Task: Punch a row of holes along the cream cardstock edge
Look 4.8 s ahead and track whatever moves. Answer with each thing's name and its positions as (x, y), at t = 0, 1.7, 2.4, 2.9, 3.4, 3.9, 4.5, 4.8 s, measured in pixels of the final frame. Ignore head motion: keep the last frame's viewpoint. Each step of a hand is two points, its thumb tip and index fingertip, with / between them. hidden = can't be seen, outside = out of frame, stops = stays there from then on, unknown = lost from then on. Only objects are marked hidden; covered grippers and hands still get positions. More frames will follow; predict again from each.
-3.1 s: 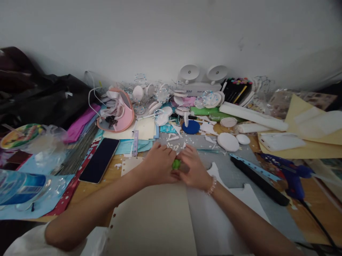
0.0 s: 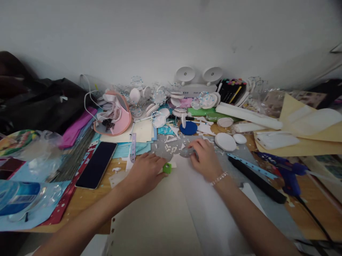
cream cardstock sheet with punched edges: (154, 215) (149, 197) (148, 200) stops
teal tweezers: (206, 151) (206, 151) (197, 152) (188, 153) (186, 163) (182, 161) (180, 157) (183, 155)
left hand: (166, 175)/(166, 167) (164, 180)/(164, 171) (162, 176)/(165, 169) (160, 173)/(162, 168) stops
right hand: (195, 155)/(188, 150) (172, 177)/(168, 170) (195, 150)/(195, 151) (186, 154)/(186, 152) (175, 165)/(177, 162) (173, 164)/(174, 163) (173, 158)/(177, 159) (178, 154)/(182, 155)

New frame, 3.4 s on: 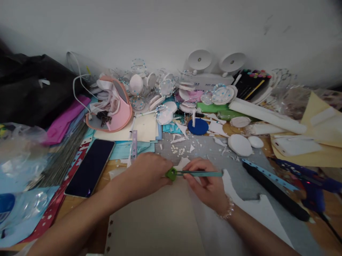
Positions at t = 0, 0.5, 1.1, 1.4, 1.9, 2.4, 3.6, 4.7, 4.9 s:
small green craft punch: (172, 174) (172, 177) (173, 176) (173, 175) (173, 176) (173, 177) (174, 165) (180, 170) (180, 172)
teal tweezers: (202, 174) (195, 170) (194, 164) (196, 161) (203, 153) (204, 153) hidden (210, 148) (210, 148)
left hand: (168, 178)/(165, 176) (170, 180)/(166, 178) (171, 180)/(167, 176) (169, 180)/(167, 176) (169, 181)/(169, 176) (169, 181)/(169, 177) (179, 171)/(167, 170) (170, 170)/(164, 178) (170, 170)/(166, 178)
right hand: (187, 175)/(191, 173) (185, 173)/(187, 172) (186, 166)/(190, 166) (191, 161)/(194, 161) (196, 153)/(199, 152) (195, 154)/(197, 152) (203, 158)/(201, 145) (180, 181)/(175, 162) (179, 183)/(176, 166)

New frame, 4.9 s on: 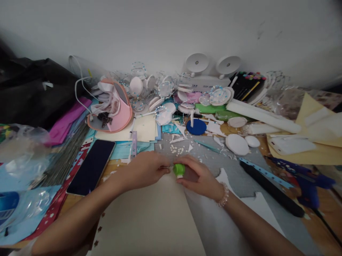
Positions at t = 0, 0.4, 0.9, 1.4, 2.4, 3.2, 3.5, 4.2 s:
small green craft punch: (179, 170) (180, 170) (180, 171) (181, 172) (179, 172) (171, 176) stops
left hand: (169, 168)/(165, 176) (168, 169)/(166, 176) (167, 170)/(165, 177) (168, 173)/(169, 175) (179, 181)/(173, 170) (170, 180)/(170, 173) stops
right hand: (177, 181)/(174, 164) (177, 181)/(175, 164) (176, 182)/(175, 168) (178, 180)/(176, 171) (179, 177)/(176, 171) (207, 148)/(205, 143) (195, 163)/(187, 162) (179, 165)/(178, 166)

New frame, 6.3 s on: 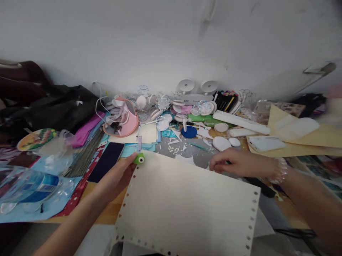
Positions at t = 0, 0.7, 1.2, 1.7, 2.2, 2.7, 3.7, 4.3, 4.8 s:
small green craft punch: (139, 159) (137, 160) (174, 180) (190, 173) (191, 179) (190, 174) (172, 149) (173, 147) (168, 142)
cream cardstock sheet with punched edges: (187, 208) (190, 204) (190, 201) (189, 195) (193, 207) (196, 205) (191, 177) stops
left hand: (138, 154)/(145, 161) (134, 154)/(141, 162) (165, 181)/(167, 180) (149, 200)/(148, 172) (150, 202)/(151, 173) (162, 173)/(163, 172) (165, 154)/(166, 157) (166, 155)/(167, 162) (164, 154)/(164, 160)
right hand: (213, 168)/(212, 174) (202, 170)/(195, 166) (173, 186)/(171, 175) (187, 179)/(187, 168) (189, 183)/(185, 175) (188, 179)/(186, 172) (172, 156)/(168, 146) (173, 154)/(168, 145) (168, 149)/(166, 139)

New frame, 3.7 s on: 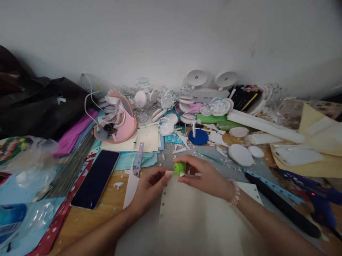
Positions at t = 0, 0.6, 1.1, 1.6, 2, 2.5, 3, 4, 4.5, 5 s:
small green craft punch: (180, 169) (181, 165) (175, 161) (175, 162) (174, 163) (173, 167) stops
right hand: (180, 179)/(174, 164) (181, 175)/(174, 162) (175, 171)/(172, 156) (174, 171)/(170, 157) (173, 174)/(169, 160) (173, 179)/(169, 165) (173, 181)/(169, 166) (172, 181)/(169, 168) stops

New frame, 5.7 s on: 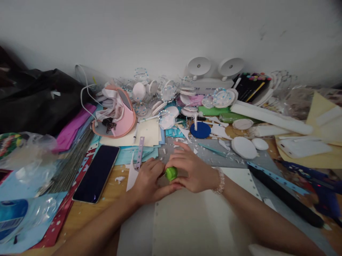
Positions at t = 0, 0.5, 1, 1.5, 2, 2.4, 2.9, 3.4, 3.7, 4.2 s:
small green craft punch: (171, 174) (176, 162) (180, 150) (185, 143) (183, 155) (180, 160) (180, 160) (177, 166) (173, 174) (174, 172)
cream cardstock sheet with punched edges: (206, 214) (209, 210) (208, 209) (208, 209) (206, 208) (204, 206) (203, 206) (202, 209) stops
left hand: (181, 187)/(164, 180) (168, 169)/(167, 177) (168, 170)/(165, 178) (169, 170)/(166, 179) (165, 169)/(162, 178) (164, 168)/(161, 178) (163, 167)/(160, 177) (171, 175)/(170, 169) (180, 188)/(166, 179) (177, 184)/(169, 177)
right hand: (171, 180)/(171, 174) (172, 171)/(173, 162) (177, 159)/(176, 152) (186, 135)/(183, 147) (182, 167)/(179, 157) (179, 174)/(176, 161) (178, 172)/(175, 160) (174, 176)/(174, 167) (171, 184)/(172, 175) (172, 183)/(173, 175)

